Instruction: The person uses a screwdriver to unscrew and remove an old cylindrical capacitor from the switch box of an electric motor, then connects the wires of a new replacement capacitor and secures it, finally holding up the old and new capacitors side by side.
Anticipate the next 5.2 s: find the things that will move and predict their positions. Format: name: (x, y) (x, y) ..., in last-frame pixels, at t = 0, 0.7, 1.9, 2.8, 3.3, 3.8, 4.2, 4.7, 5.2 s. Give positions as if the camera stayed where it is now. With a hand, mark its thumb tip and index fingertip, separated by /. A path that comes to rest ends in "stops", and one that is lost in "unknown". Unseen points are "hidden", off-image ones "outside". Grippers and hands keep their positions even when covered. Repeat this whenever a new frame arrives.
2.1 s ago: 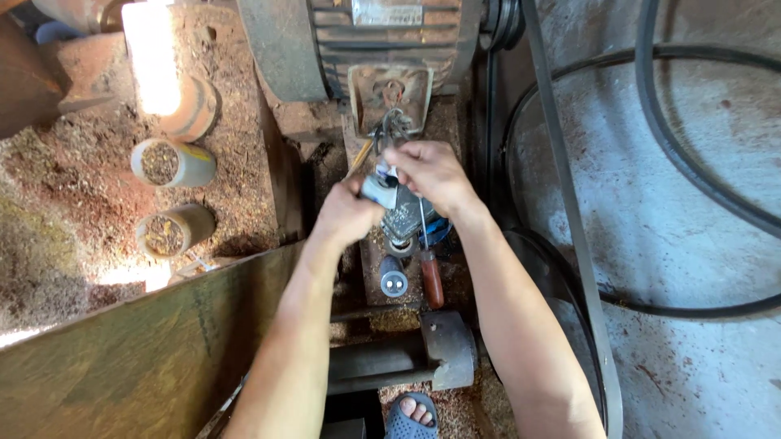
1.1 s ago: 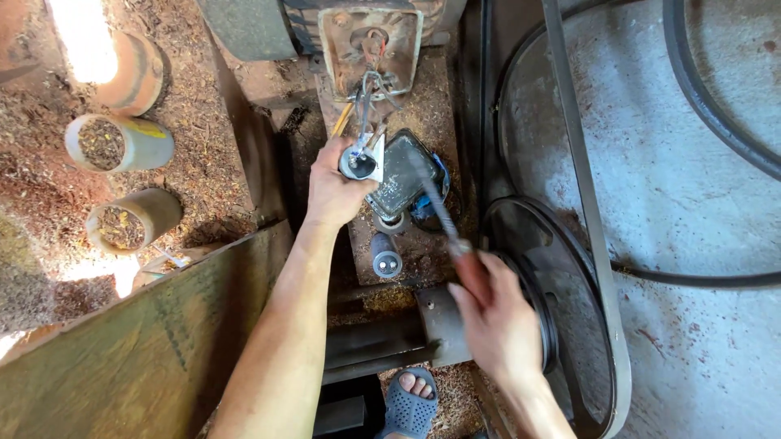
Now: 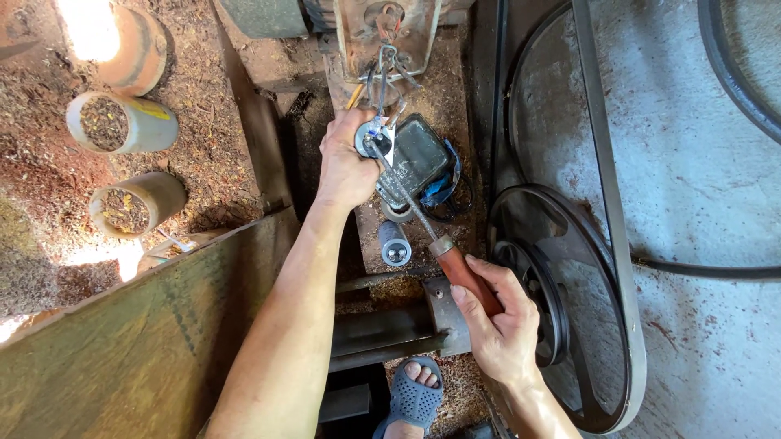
screwdriver with red wooden handle: (441, 245) (438, 244) (460, 222) (470, 216) (469, 213) (473, 213) (474, 209) stops
left hand: (390, 147)/(376, 118) (394, 143)/(378, 118) (375, 162)/(363, 126) (374, 165)/(365, 125) (374, 166)/(365, 126) (371, 162)/(364, 124) stops
right hand: (457, 290)/(472, 263) (454, 291)/(468, 264) (513, 264)/(519, 251) (540, 255)/(555, 228) (539, 248)/(546, 225) (530, 247)/(553, 223) (554, 252)/(557, 224) (534, 258)/(550, 219) (522, 253)/(557, 214)

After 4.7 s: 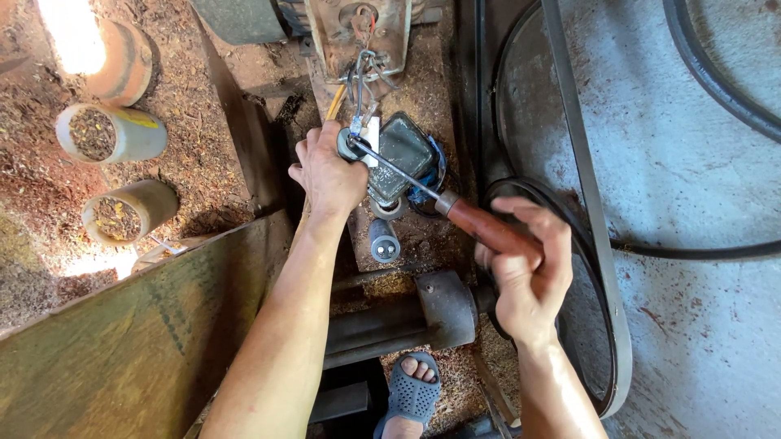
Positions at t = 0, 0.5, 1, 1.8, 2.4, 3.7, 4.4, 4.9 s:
screwdriver with red wooden handle: (447, 204) (446, 202) (444, 205) (454, 193) (451, 194) (457, 192) (454, 196) (454, 203)
right hand: (511, 252)/(524, 212) (499, 247)/(529, 207) (499, 252)/(507, 235) (510, 234)/(519, 223) (507, 233)/(516, 223) (524, 212)/(512, 215) (507, 230)/(510, 213) (504, 233)/(524, 207)

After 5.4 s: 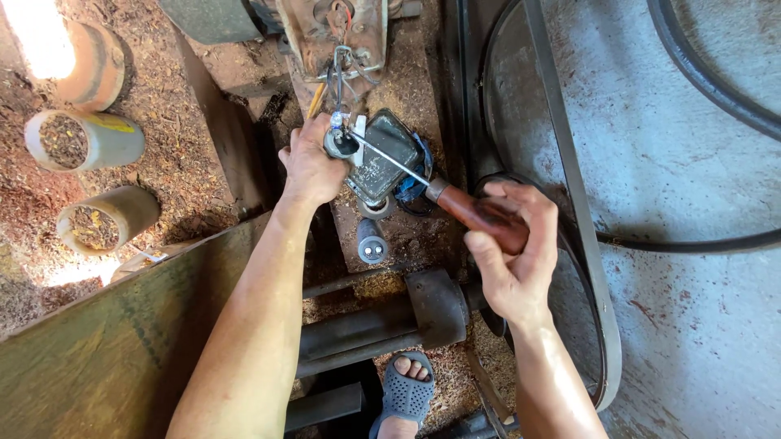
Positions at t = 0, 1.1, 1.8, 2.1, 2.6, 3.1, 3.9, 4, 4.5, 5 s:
screwdriver with red wooden handle: (437, 190) (437, 192) (439, 184) (439, 189) (446, 180) (440, 178) (446, 175) (444, 180) (444, 180) (480, 209)
stained pale blue ABC capacitor: (340, 144) (339, 149) (338, 149) (337, 150) (338, 153) (335, 153) (338, 152) (337, 153) (337, 154) (335, 159)
left hand: (359, 164)/(342, 121) (358, 174)/(348, 133) (359, 174)/(348, 129) (358, 177)/(345, 132) (353, 174)/(345, 139) (350, 177)/(341, 137) (346, 178)/(342, 134) (345, 178)/(343, 135) (348, 180)/(342, 139) (357, 183)/(345, 131)
right hand: (480, 226)/(513, 196) (501, 226)/(514, 196) (503, 217)/(511, 196) (509, 210)/(517, 189) (511, 217)/(527, 181) (522, 199)/(530, 150) (514, 198)/(518, 172) (520, 201)/(524, 169) (510, 203)/(513, 192) (564, 206)/(562, 205)

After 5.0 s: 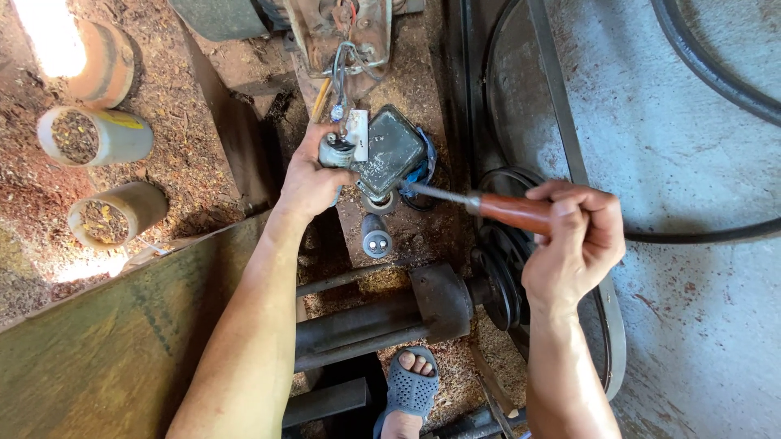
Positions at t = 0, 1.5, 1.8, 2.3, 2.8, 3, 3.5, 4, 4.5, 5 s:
screwdriver with red wooden handle: (478, 204) (471, 156) (487, 155) (477, 152) (459, 158) (440, 140) (459, 153) (460, 159) (440, 148) (383, 193)
stained pale blue ABC capacitor: (336, 159) (356, 164) (358, 163) (358, 163) (360, 163) (348, 166) (348, 163) (350, 164) (358, 166) (340, 190)
left hand: (358, 182)/(345, 131) (375, 189)/(366, 142) (378, 191)/(369, 141) (378, 191)/(369, 142) (377, 187)/(367, 142) (366, 189)/(356, 143) (367, 187)/(360, 143) (368, 187)/(359, 141) (370, 191)/(371, 144) (361, 207)/(352, 165)
right hand: (561, 198)/(559, 197) (582, 86)/(571, 101) (650, 139)/(624, 144) (643, 140)/(617, 142) (620, 157)/(588, 162) (607, 108)/(553, 102) (560, 131)/(569, 122) (549, 172)/(539, 119) (511, 180)/(523, 130) (424, 185)/(430, 168)

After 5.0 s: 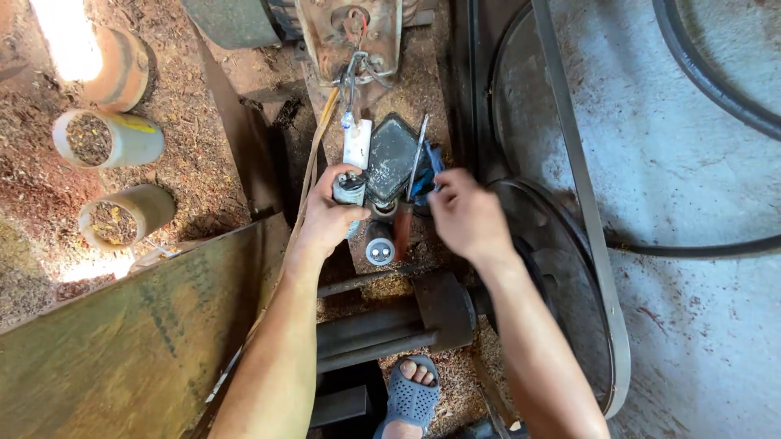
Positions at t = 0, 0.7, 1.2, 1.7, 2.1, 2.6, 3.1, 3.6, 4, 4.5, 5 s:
stained pale blue ABC capacitor: (349, 198) (393, 397) outside outside outside outside outside outside outside outside outside
left hand: (369, 216)/(362, 173) (416, 397)/(411, 350) outside outside outside outside outside outside outside outside outside
right hand: (434, 196)/(440, 180) (422, 428)/(421, 368) outside outside outside outside outside outside outside outside outside

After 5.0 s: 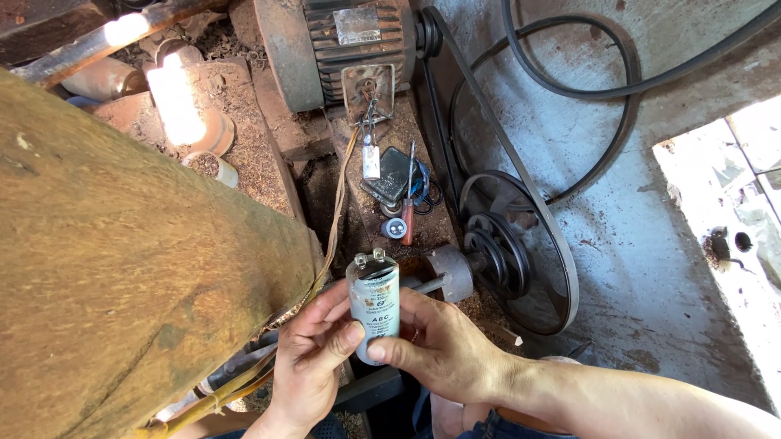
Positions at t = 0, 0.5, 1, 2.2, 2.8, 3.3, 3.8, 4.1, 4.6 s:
stained pale blue ABC capacitor: (375, 310) (376, 312) (494, 220) (520, 256) (460, 337) (456, 342) (440, 329) (442, 337) (440, 331)
clean gray cylindrical capacitor: (393, 228) (393, 228) (393, 228) (400, 306) (385, 340) (397, 357) (375, 340) (372, 338) (378, 351)
left hand: (356, 328)/(355, 280) (355, 330)/(360, 281) (370, 271)/(367, 245) (361, 279)/(421, 264) (361, 358)/(358, 283) (391, 358)/(380, 296) (372, 357)/(354, 283) (356, 347)/(357, 282) (360, 360)/(360, 278)
right hand: (374, 349)/(369, 312) (370, 366)/(378, 314) (474, 271)/(461, 235) (518, 305)/(491, 229) (453, 396)/(441, 283) (458, 419)/(436, 292) (449, 407)/(436, 280) (448, 419)/(431, 289) (446, 406)/(432, 287)

